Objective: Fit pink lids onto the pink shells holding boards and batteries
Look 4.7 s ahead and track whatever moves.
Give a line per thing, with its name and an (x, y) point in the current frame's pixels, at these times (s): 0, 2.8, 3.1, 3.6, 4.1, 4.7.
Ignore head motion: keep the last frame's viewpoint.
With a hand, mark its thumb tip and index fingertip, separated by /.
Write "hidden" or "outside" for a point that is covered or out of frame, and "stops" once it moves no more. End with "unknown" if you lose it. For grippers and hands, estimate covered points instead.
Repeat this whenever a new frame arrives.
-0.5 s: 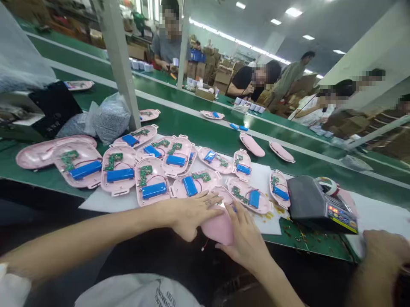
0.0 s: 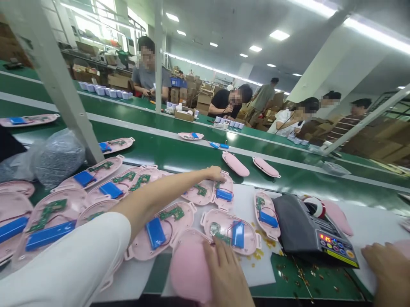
closed pink case: (190, 268) (226, 162) stops
pink lid with wires: hidden outside (225, 247) (207, 241) (211, 240) (215, 238)
pink shell with board and battery: (224, 190) (208, 270) stops
left hand: (227, 181)/(222, 177) (212, 256)/(212, 256) (197, 244)/(201, 246) (197, 240)/(194, 224) unknown
right hand: (209, 285)/(202, 245) outside (227, 248)/(242, 223) (208, 237)/(227, 217) (257, 242)/(256, 237) (333, 277)/(335, 285)

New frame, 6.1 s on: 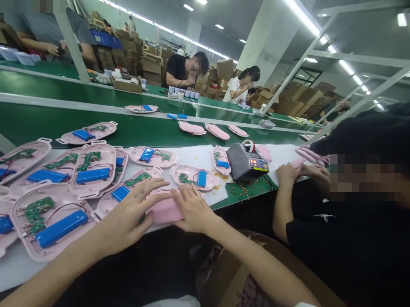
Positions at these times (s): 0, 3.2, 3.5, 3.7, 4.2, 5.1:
pink lid with wires: (165, 207) (174, 128) stops
pink shell with board and battery: (194, 178) (174, 208) stops
pink lid with wires: hidden (209, 189) (207, 189) (202, 186) (174, 184) (169, 190)
left hand: (151, 211)/(175, 195) (173, 199)/(171, 197) (167, 198)/(168, 200) (165, 196)/(162, 200) (162, 181)/(164, 184) (164, 186)/(155, 180)
right hand: (170, 220)/(170, 191) (212, 178)/(210, 178) (210, 178)/(208, 178) (206, 175)/(206, 174) (180, 174)/(176, 173) (163, 184)/(161, 182)

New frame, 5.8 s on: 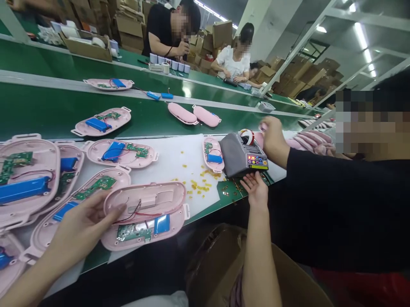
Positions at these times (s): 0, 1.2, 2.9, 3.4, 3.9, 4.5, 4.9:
pink lid with wires: (145, 202) (156, 199) hidden (182, 123) stops
pink shell with board and battery: (102, 122) (102, 122) hidden (163, 226) (163, 203) (144, 221) (144, 221)
pink lid with wires: hidden hidden hidden hidden (253, 263) (160, 201) (153, 202)
left hand: (127, 203)/(121, 201) (116, 215)/(128, 206) unknown
right hand: (257, 169)/(251, 175) (130, 201)/(136, 201) unknown

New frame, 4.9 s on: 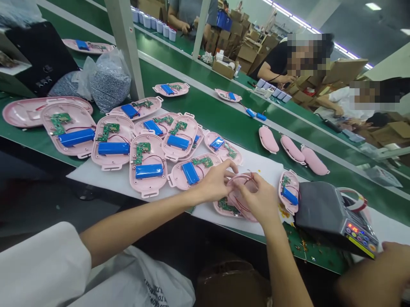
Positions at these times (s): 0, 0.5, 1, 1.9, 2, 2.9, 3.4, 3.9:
pink lid with wires: (245, 195) (244, 194) (254, 197) (238, 195) (238, 195) (239, 205) (238, 205) (240, 198)
left hand: (234, 190)/(235, 176) (245, 186)/(235, 185) (244, 186)/(235, 180) (231, 185)/(238, 183) (229, 185)/(238, 182) (230, 192)/(235, 181) (230, 195)/(235, 184) (237, 190)/(237, 191)
right hand: (238, 183)/(241, 179) (245, 186)/(243, 180) (352, 242)/(333, 241) (235, 184)/(233, 186) (239, 183)/(236, 184) (237, 188)/(238, 196) (233, 187)/(243, 194) (237, 188)/(237, 193)

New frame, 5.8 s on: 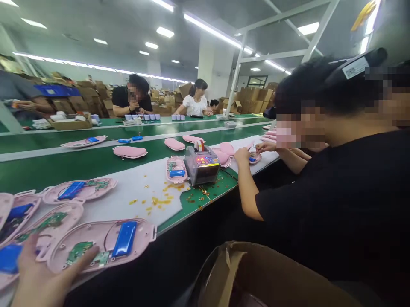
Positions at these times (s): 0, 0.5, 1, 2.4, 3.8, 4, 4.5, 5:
pink shell with board and battery: hidden (109, 243) (119, 233) (86, 238) stops
pink lid with wires: hidden hidden hidden (76, 217) (94, 209) (95, 206) (93, 211) (98, 211)

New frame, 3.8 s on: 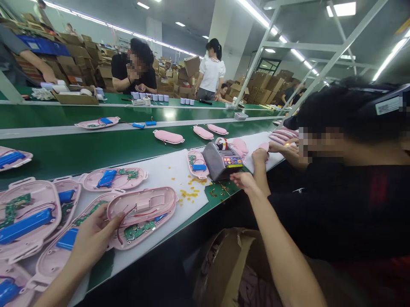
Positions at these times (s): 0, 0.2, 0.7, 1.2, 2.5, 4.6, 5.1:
pink shell with board and battery: (10, 159) (10, 159) (10, 159) (10, 159) (10, 159) hidden (129, 212)
left hand: (130, 211)/(124, 210) (130, 212)/(124, 212) (132, 207)/(126, 208) (126, 214)/(126, 211) (118, 218)/(124, 207) unknown
right hand: (234, 175)/(233, 183) (234, 195)/(234, 201) (235, 180)/(231, 181) (221, 181)/(223, 184) (129, 202)/(132, 195) unknown

